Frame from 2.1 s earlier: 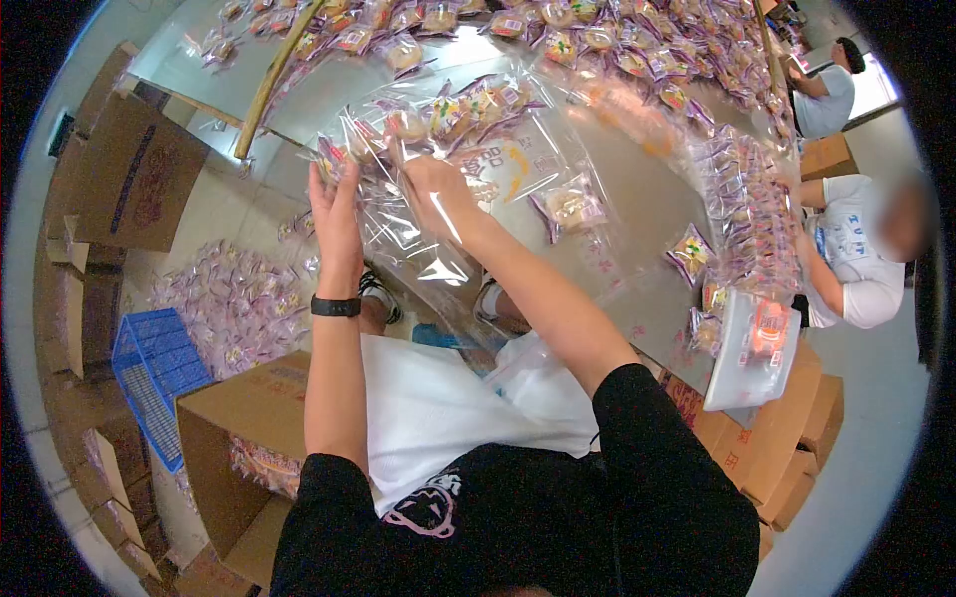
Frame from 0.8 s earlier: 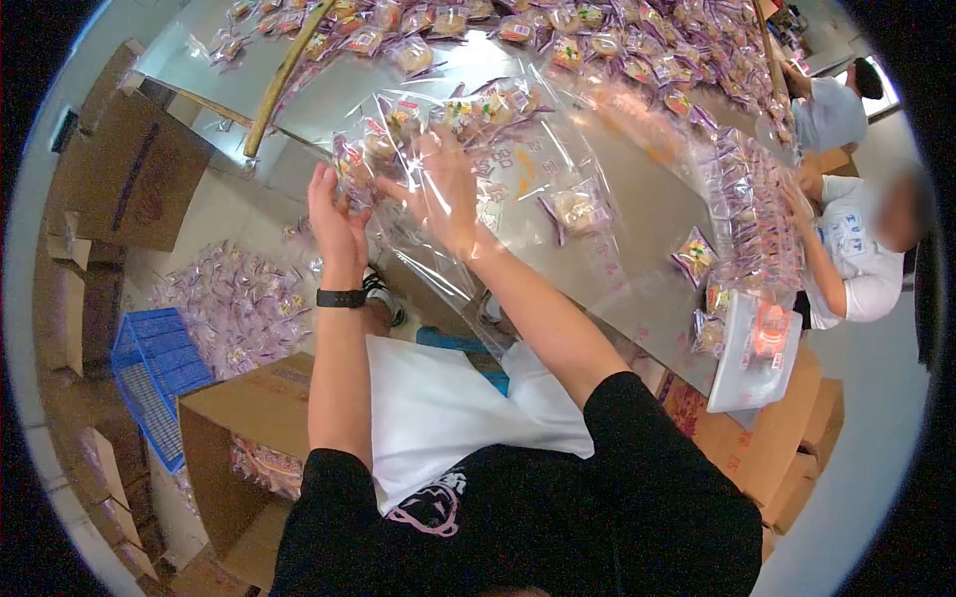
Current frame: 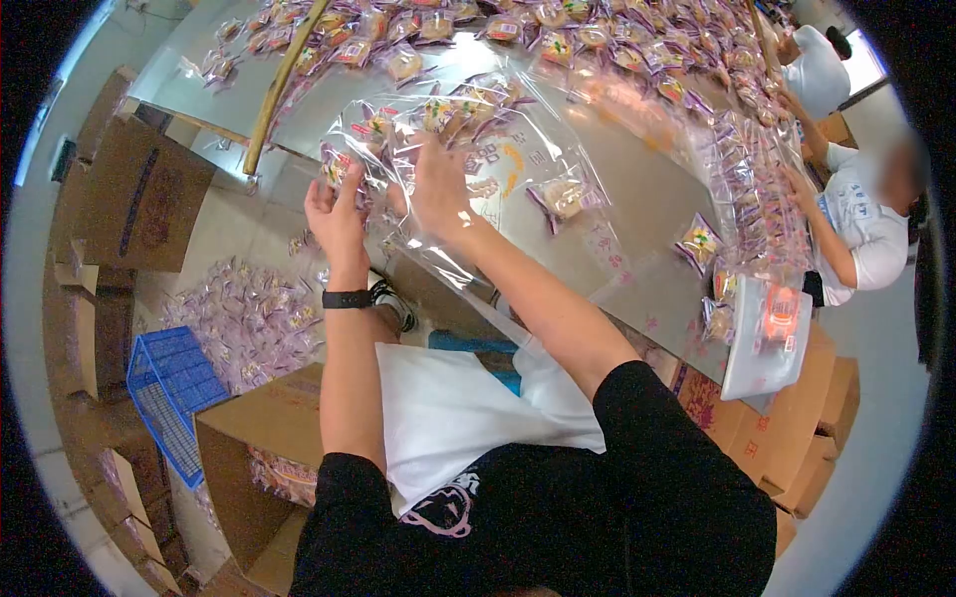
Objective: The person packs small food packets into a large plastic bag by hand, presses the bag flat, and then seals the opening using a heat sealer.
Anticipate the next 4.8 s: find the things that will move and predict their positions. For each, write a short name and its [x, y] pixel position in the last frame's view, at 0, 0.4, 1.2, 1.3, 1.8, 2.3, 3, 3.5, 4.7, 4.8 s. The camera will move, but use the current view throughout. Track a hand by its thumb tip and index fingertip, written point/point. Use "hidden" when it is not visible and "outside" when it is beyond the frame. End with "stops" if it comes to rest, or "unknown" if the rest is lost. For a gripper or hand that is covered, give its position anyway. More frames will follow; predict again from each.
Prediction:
large clear printed plastic bag: [475, 179] [482, 185] [518, 185] [530, 182] [518, 187] [510, 191] [506, 186] stops
row of purple-edged cake packets: [423, 116] [429, 121] [477, 114] [488, 112] [476, 115] [470, 113] [475, 110] [463, 112] [479, 111] [479, 111]
left hand: [354, 172]/[319, 181] [357, 169]/[319, 175] [399, 145]/[368, 147] [421, 139]/[384, 142] [387, 155]/[363, 147] [383, 147]/[366, 139] [388, 152]/[380, 139] [381, 161]/[373, 145] [355, 172]/[347, 159] [338, 187]/[336, 179]
right hand: [389, 190]/[407, 141] [405, 164]/[437, 117] [437, 144]/[447, 128] [453, 142]/[460, 127] [425, 161]/[440, 156] [412, 163]/[411, 143] [427, 142]/[438, 120] [460, 130]/[473, 102] [505, 135]/[546, 106] [515, 138]/[554, 111]

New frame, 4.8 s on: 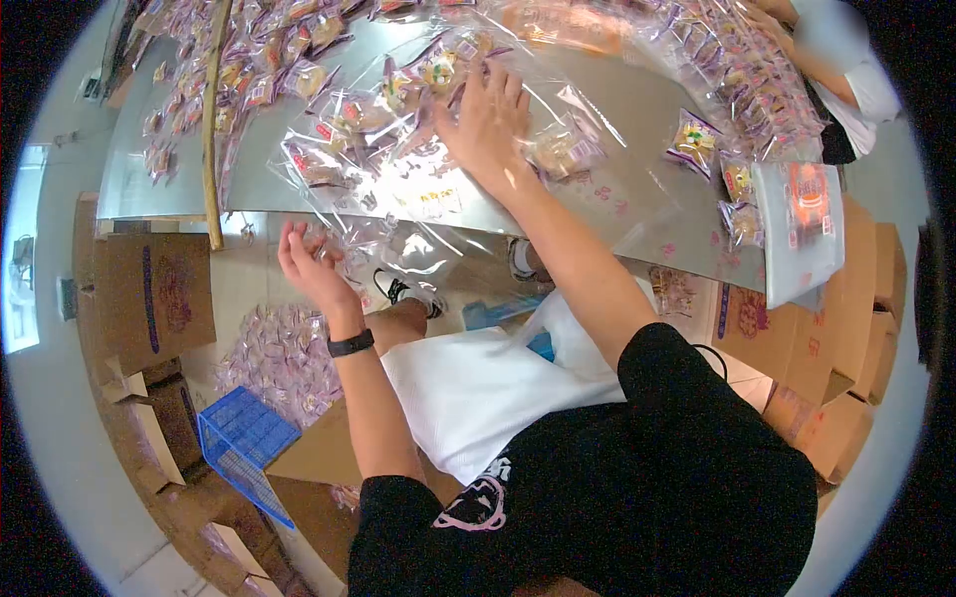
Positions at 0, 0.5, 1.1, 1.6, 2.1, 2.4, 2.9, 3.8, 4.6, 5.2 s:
large clear printed plastic bag: [453, 157] [443, 163] [435, 165] [432, 162] [436, 160] [441, 162] [449, 158] [443, 148] [459, 150] [449, 134]
row of purple-edged cake packets: [391, 96] [370, 109] [364, 119] [359, 116] [364, 109] [362, 109] [363, 102] stops
purple-edged cake packet: [560, 152] [560, 152] [560, 152] [560, 152] [560, 152] [560, 152] [560, 152] [560, 152] [517, 136] [486, 125]
left hand: [291, 234]/[290, 224] [384, 330]/[366, 319] [296, 199]/[282, 196] [308, 188]/[289, 183] [288, 217]/[286, 202] [426, 302]/[412, 289] [288, 213]/[289, 192] [306, 199]/[299, 186] [490, 290]/[471, 251] [525, 278]/[529, 207]
right hand: [442, 105]/[472, 59] [414, 106]/[429, 57] [406, 110]/[405, 87] [396, 124]/[376, 102] [407, 107]/[397, 73] [410, 94]/[400, 70] [431, 86]/[436, 47] [437, 65]/[451, 36] [522, 144]/[495, 116] [487, 169]/[469, 131]

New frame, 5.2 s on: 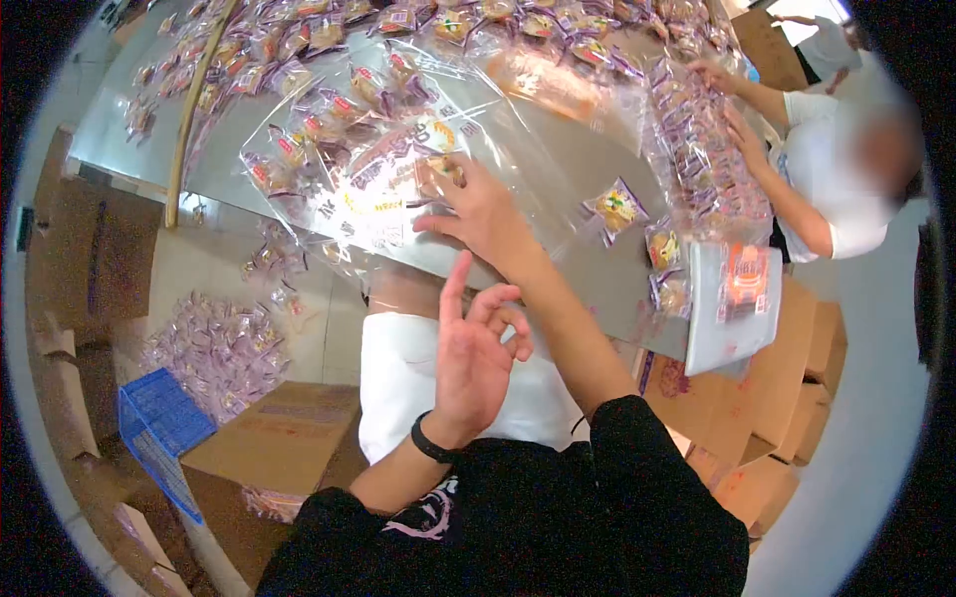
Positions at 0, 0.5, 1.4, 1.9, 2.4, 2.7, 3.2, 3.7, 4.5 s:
large clear printed plastic bag: [406, 172] [404, 164] [401, 177] [398, 182] [389, 186] [389, 188] [392, 189] [380, 189] [398, 191]
row of purple-edged cake packets: [336, 113] [336, 113] [336, 113] [336, 113] [336, 113] [336, 113] [336, 113] [330, 128] [313, 129]
purple-edged cake packet: [441, 172] [456, 108] [439, 76] [441, 76] [439, 81] [433, 74] [429, 73] [420, 75] [420, 75]
left hand: [444, 320]/[462, 255] [450, 277]/[438, 222] [481, 291]/[446, 243] [476, 293]/[445, 243] [473, 298]/[439, 246] [474, 298]/[437, 251] [470, 317]/[442, 265] [357, 319]/[287, 293] [315, 329]/[297, 319]
right hand: [433, 211]/[425, 173] [438, 116]/[466, 101] [431, 79]/[454, 80] [439, 80]/[454, 82] [431, 73]/[444, 77] [442, 69]/[441, 73] [426, 105]/[439, 93] [351, 148]/[375, 126] [367, 239]/[381, 177]

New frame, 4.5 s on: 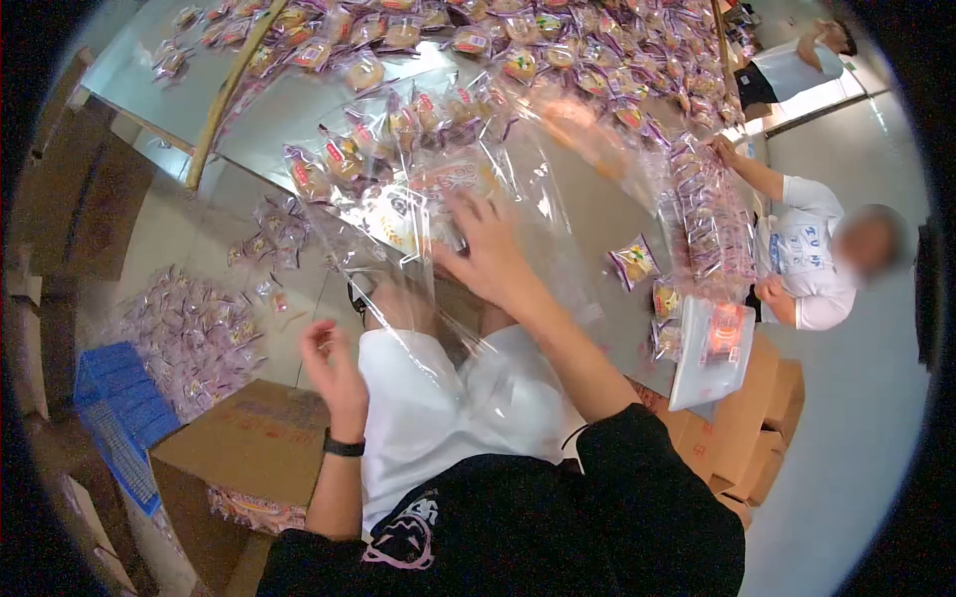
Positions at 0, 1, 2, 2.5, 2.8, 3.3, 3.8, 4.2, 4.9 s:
pair of purple-edged cake packets: hidden hidden hidden hidden hidden [539, 42] [541, 65] [538, 57] [603, 89]
left hand: [347, 333]/[323, 320] [418, 294]/[409, 286] [442, 286]/[426, 270] [436, 297]/[418, 288] [451, 289]/[434, 273] [458, 306]/[439, 297] [412, 280]/[435, 266] [411, 276]/[431, 267] [447, 300]/[435, 292]
right hand: [429, 252]/[452, 194] [366, 204]/[387, 156] [489, 346]/[473, 330] [498, 39]/[529, 4] [493, 61]/[528, 20] [513, 47]/[544, 34] [541, 55]/[555, 49] [522, 59]/[538, 52] [632, 83]/[607, 66]

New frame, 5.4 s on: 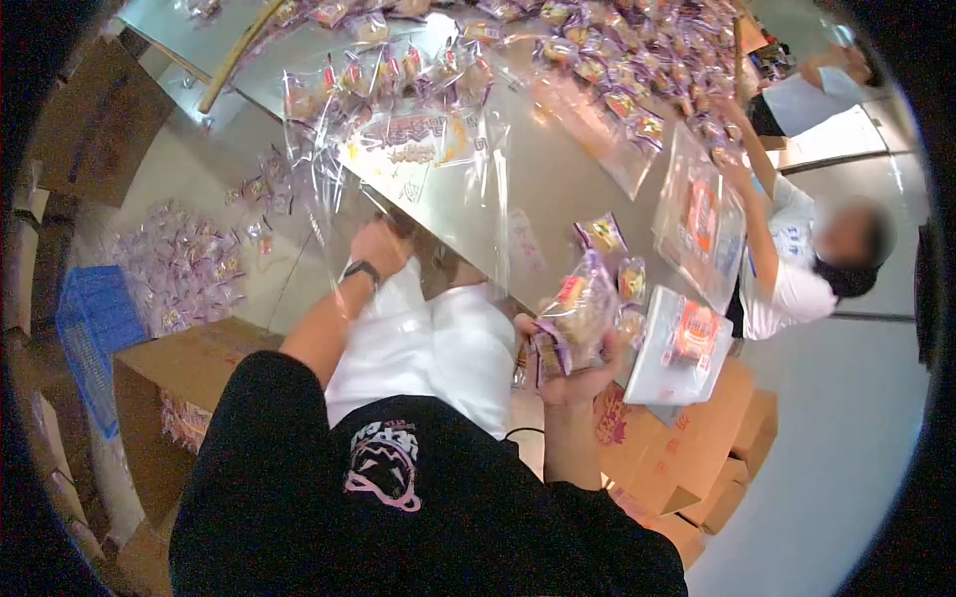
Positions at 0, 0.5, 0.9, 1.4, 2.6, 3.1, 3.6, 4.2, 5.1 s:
pair of purple-edged cake packets: [575, 313] [505, 408] [465, 358] [427, 259] [452, 287] [421, 288] [417, 272] [423, 256] [429, 257]
left hand: [412, 238]/[395, 231] [277, 399]/[275, 387] [416, 360]/[402, 310] [405, 251]/[378, 230] [464, 327]/[444, 252] [421, 289]/[412, 251] [382, 246]/[412, 233] [371, 244]/[395, 237] [425, 296]/[418, 241]
right hand: [613, 329]/[574, 287] [534, 415]/[523, 377] [488, 354]/[473, 325] [461, 263]/[460, 208] [498, 271]/[473, 233] [449, 274]/[451, 248] [417, 291]/[461, 224] [462, 256]/[480, 231] [397, 296]/[456, 237]

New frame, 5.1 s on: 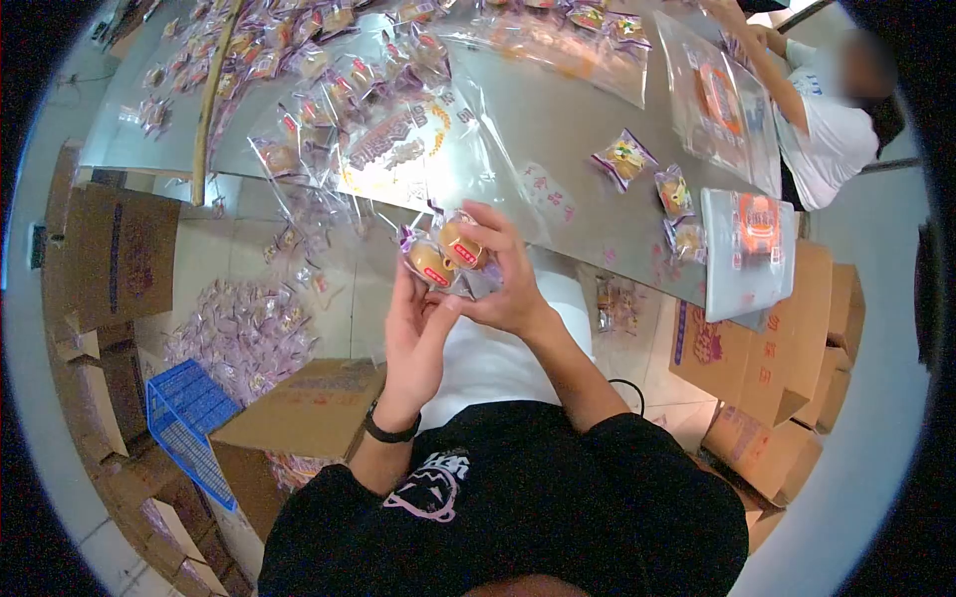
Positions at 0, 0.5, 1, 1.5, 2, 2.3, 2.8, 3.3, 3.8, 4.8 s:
pair of purple-edged cake packets: [447, 252] [469, 234] [436, 183] [451, 162] [490, 217] [468, 216] [412, 169] [415, 115] [420, 111] [425, 108]
left hand: [453, 294]/[431, 240] [436, 314]/[408, 255] [357, 252]/[348, 222] [466, 297]/[449, 245] [379, 206]/[378, 185] [328, 205]/[373, 190] [325, 179]/[342, 155] [386, 166]/[356, 133] [365, 110]/[330, 83] [375, 97]/[369, 64]
right hand: [436, 298]/[464, 224] [453, 261]/[467, 220] [421, 217]/[426, 176] [427, 194]/[449, 161] [487, 238]/[505, 192] [465, 248]/[477, 197] [402, 203]/[419, 158] [390, 135]/[411, 104] [403, 124]/[424, 97] [416, 114]/[437, 98]

